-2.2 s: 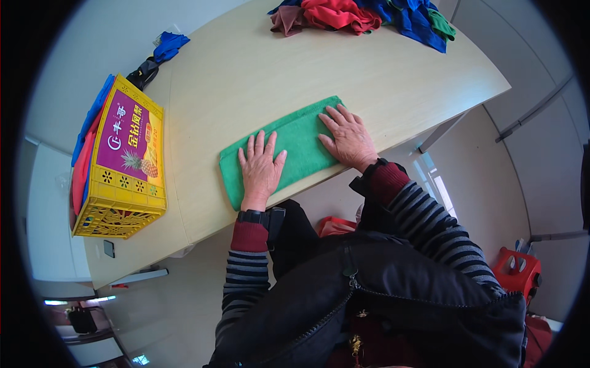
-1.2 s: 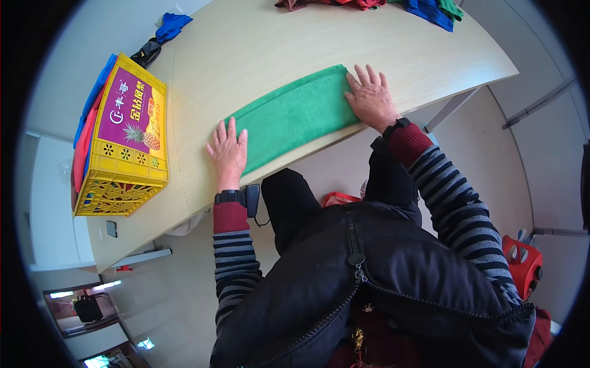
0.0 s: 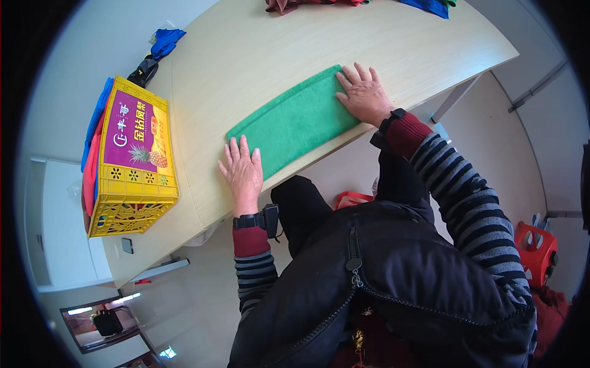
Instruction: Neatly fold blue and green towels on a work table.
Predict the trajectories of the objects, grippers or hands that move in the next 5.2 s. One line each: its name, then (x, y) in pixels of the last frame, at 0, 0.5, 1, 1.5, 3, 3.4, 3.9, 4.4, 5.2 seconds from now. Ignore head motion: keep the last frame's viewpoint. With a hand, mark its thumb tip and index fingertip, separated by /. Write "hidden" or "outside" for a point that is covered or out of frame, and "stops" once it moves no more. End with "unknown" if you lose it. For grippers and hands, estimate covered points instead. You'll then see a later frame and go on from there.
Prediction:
left hand: (257, 150)/(241, 135) (275, 129)/(264, 112) (255, 136)/(238, 123) (284, 123)/(274, 105) (262, 155)/(244, 143) (245, 166)/(226, 154) (295, 146)/(279, 128) (255, 165)/(238, 152) (251, 152)/(242, 156)
right hand: (335, 95)/(335, 74) (291, 114)/(288, 94) (320, 93)/(322, 72) (294, 117)/(290, 95) (340, 108)/(339, 87) (364, 97)/(361, 76) (313, 133)/(305, 114) (346, 115)/(343, 93) (309, 167)/(307, 127)

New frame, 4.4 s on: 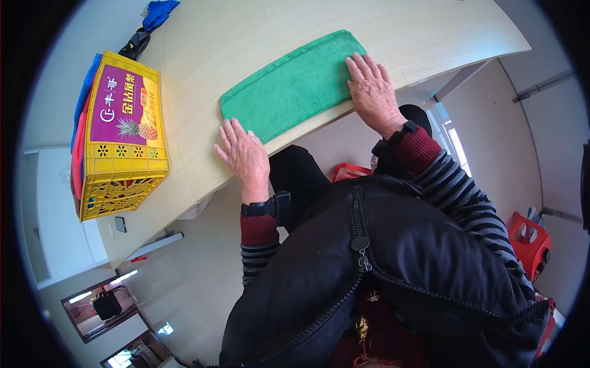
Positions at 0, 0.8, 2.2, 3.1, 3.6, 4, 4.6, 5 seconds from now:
green towel: (297, 88) (300, 85) (315, 69) (312, 76) stops
left hand: (250, 133)/(232, 120) (246, 120)/(236, 124) (345, 54)/(329, 35) (321, 98)/(306, 69) (322, 101)/(293, 73) (297, 89)/(271, 70) (303, 72)/(283, 55) (317, 114)/(304, 87)
right hand: (351, 83)/(349, 59) (308, 136)/(308, 93) (311, 154)/(298, 125) (297, 88)/(296, 68) (311, 69)/(312, 47) (315, 64)/(314, 39) (305, 65)/(305, 43) (304, 67)/(305, 45)

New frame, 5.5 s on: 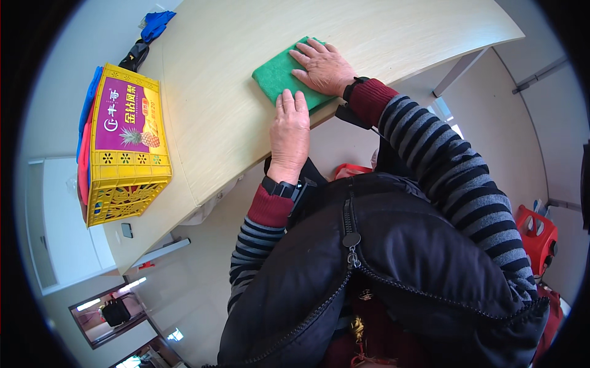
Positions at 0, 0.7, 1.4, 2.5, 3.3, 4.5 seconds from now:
left hand: (297, 113)/(295, 91) (276, 111)/(270, 93) (280, 80)/(267, 67) (313, 104)/(282, 75) (303, 90)/(271, 72) (290, 87)/(269, 72)
right hand: (294, 71)/(294, 50) (291, 74)/(290, 52) (301, 75)/(299, 54) (276, 95)/(269, 74) (340, 75)/(340, 50) (287, 91)/(283, 67)

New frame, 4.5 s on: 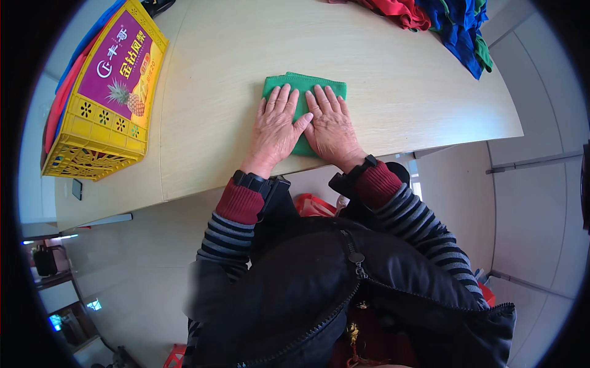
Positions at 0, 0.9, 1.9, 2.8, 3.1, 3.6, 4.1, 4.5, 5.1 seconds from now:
left hand: (310, 117)/(293, 91) (431, 303)/(453, 306) outside (424, 354)/(455, 329) outside/(415, 355) (323, 123)/(336, 74) (306, 114)/(292, 88) (302, 113)/(286, 88) (285, 103)/(265, 85)
right hand: (305, 120)/(310, 93) (293, 127)/(295, 99) unknown

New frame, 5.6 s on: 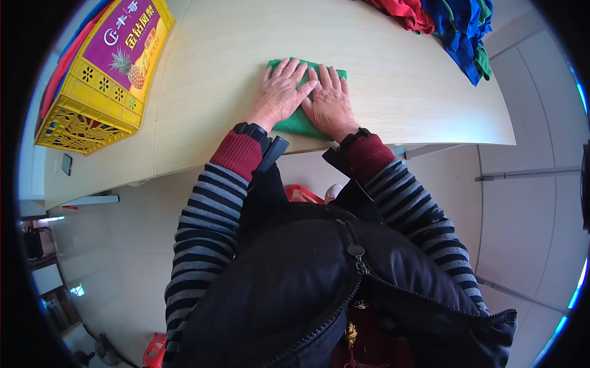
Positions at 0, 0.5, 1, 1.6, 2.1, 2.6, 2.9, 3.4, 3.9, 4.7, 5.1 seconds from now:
left hand: (313, 84)/(302, 64) (315, 83)/(300, 63) (318, 97)/(299, 74) (316, 105)/(296, 77) (307, 103)/(292, 77) (294, 103)/(289, 77) (296, 108)/(294, 85) (295, 109)/(289, 85) unknown
right hand: (300, 94)/(313, 68) (308, 87)/(320, 64) (298, 103)/(303, 76) (298, 103)/(308, 76) (313, 99)/(323, 75) (309, 99)/(315, 75) (301, 105)/(304, 81) (307, 101)/(316, 77) (331, 101)/(340, 80) (311, 115)/(314, 90) (330, 112)/(336, 89)

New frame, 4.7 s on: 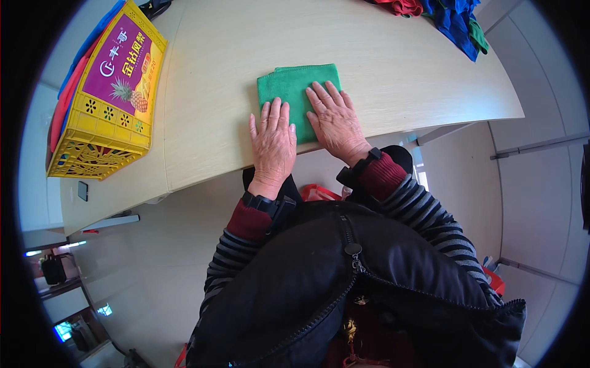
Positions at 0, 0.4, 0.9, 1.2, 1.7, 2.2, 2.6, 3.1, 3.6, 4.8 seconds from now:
left hand: (293, 127)/(284, 104) (290, 127)/(282, 105) (300, 108)/(291, 86) (300, 107)/(287, 85) (290, 140)/(295, 124) (263, 104)/(263, 92) (293, 121)/(279, 98) (294, 119)/(281, 96) (299, 116)/(283, 94) (302, 123)/(289, 98)
right hand: (311, 115)/(310, 90) (329, 110)/(332, 86) (306, 103)/(304, 79) (302, 105)/(301, 82) (306, 106)/(306, 83) (309, 139)/(314, 122) (289, 111)/(290, 88) (316, 96)/(319, 74) (326, 103)/(326, 79) (321, 113)/(323, 87)

